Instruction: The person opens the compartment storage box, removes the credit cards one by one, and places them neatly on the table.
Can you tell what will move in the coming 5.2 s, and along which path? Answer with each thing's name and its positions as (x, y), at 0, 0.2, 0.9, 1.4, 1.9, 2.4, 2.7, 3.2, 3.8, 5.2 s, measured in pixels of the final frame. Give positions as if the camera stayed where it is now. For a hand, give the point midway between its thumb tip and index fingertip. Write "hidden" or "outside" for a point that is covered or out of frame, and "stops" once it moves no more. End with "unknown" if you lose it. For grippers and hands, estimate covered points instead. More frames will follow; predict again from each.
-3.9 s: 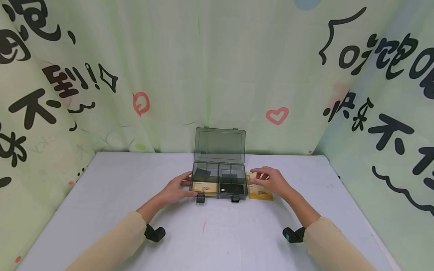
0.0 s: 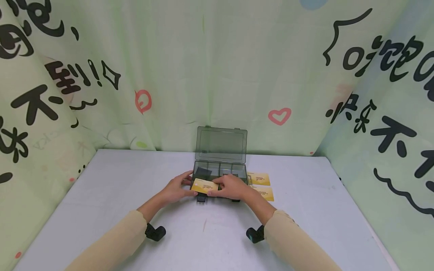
yellow credit card: (205, 187) (205, 187) (213, 179) (226, 176) (238, 175) (252, 176) (259, 176) (266, 178) (273, 178) (282, 181)
left hand: (202, 180) (202, 180) (203, 180) (203, 180) (203, 179) (208, 190) (209, 191) (210, 188) (209, 179) (204, 177)
right hand: (216, 188) (216, 189) (223, 182) (236, 179) (247, 178) (261, 178) (268, 178) (275, 179) (283, 179) (292, 181)

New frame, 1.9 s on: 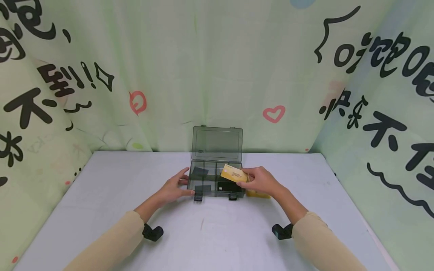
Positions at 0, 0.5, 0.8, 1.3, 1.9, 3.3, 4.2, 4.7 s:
yellow credit card: (234, 174) (248, 174) (255, 174) (262, 175) (270, 176) (278, 179) (276, 178) hidden
left hand: (200, 178) (204, 189) (206, 190) (206, 188) (205, 178) (200, 176) stops
right hand: (244, 176) (257, 176) (264, 176) (271, 177) (279, 177) (288, 179) (281, 175) (263, 176)

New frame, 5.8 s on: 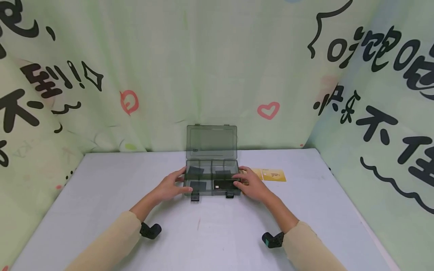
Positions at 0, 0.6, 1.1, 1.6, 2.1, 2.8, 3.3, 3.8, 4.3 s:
black credit card: (225, 185) (225, 185) (226, 183) (227, 182) (227, 181) (232, 175) (240, 174) (249, 174) (257, 175)
right hand: (239, 179) (237, 181) (239, 180) (239, 182) (239, 179) (246, 172) (253, 172) (261, 173) (271, 173)

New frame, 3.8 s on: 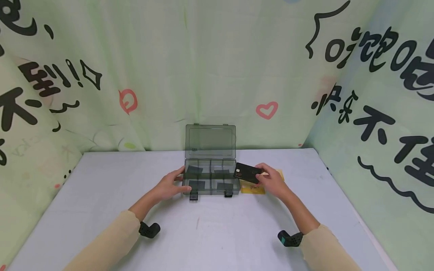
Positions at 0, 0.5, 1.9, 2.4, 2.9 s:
black credit card: (248, 173) (256, 175) (279, 187) stops
right hand: (260, 172) (269, 172) (291, 181) stops

